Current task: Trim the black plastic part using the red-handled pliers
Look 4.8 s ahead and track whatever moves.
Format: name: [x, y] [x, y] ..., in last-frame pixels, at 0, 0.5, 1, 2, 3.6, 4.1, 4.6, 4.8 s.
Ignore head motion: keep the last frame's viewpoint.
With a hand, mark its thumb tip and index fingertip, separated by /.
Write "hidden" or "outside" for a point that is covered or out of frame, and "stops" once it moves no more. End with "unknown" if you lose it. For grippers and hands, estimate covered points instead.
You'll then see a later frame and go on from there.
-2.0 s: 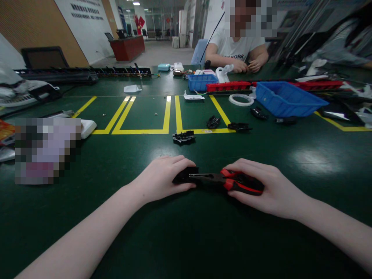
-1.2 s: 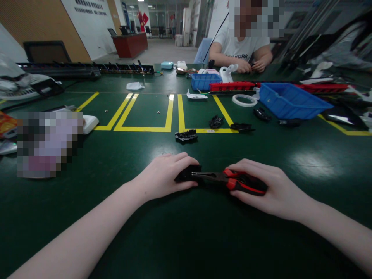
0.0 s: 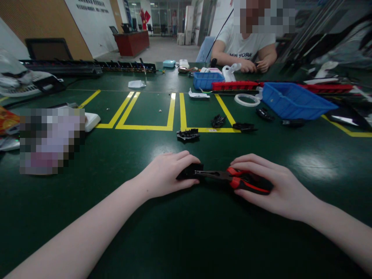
left hand: [195, 181]/[200, 164] [195, 180]/[200, 163] [194, 179]/[202, 162] [194, 178]/[193, 172] [220, 238]/[222, 224] unknown

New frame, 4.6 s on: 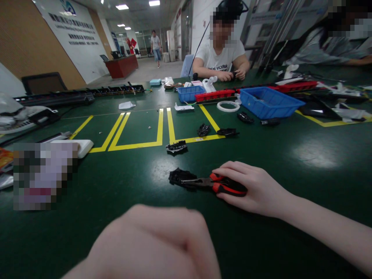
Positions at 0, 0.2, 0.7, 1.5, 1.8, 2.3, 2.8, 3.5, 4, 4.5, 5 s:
red-handled pliers: [214, 183] [214, 184] [215, 182] [228, 173] [218, 169] [205, 153] [205, 157] [205, 160] [205, 159] [204, 160] [202, 156]
black plastic part: [182, 177] [182, 179] [182, 178] [184, 176] [184, 173] [182, 166] [187, 169] [189, 168] [188, 168] [186, 164] [184, 161]
left hand: outside [182, 185]/[191, 181] [181, 180]/[184, 180] [185, 182]/[185, 177] [184, 180]/[186, 176] [188, 173]/[188, 169] [192, 180]/[193, 175] [193, 180]/[196, 159] [194, 180]/[192, 165] [193, 175]/[190, 161] [193, 170]/[188, 158]
right hand: [221, 191]/[212, 174] [221, 192]/[212, 175] [222, 190]/[213, 174] [229, 172]/[221, 166] [221, 164]/[210, 160] [209, 153]/[202, 148] [207, 154]/[206, 154] [205, 158]/[206, 157] [206, 158]/[206, 157] [202, 161]/[206, 158] [200, 160]/[206, 157]

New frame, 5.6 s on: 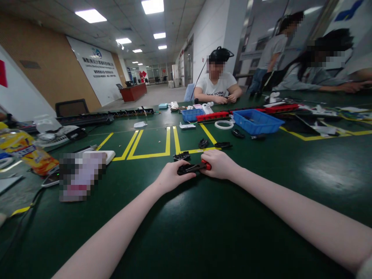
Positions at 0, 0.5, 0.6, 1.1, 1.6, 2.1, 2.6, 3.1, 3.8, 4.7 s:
right hand: [202, 168]/[206, 165] [201, 167]/[206, 163] [200, 168]/[206, 163] [205, 159]/[208, 163] stops

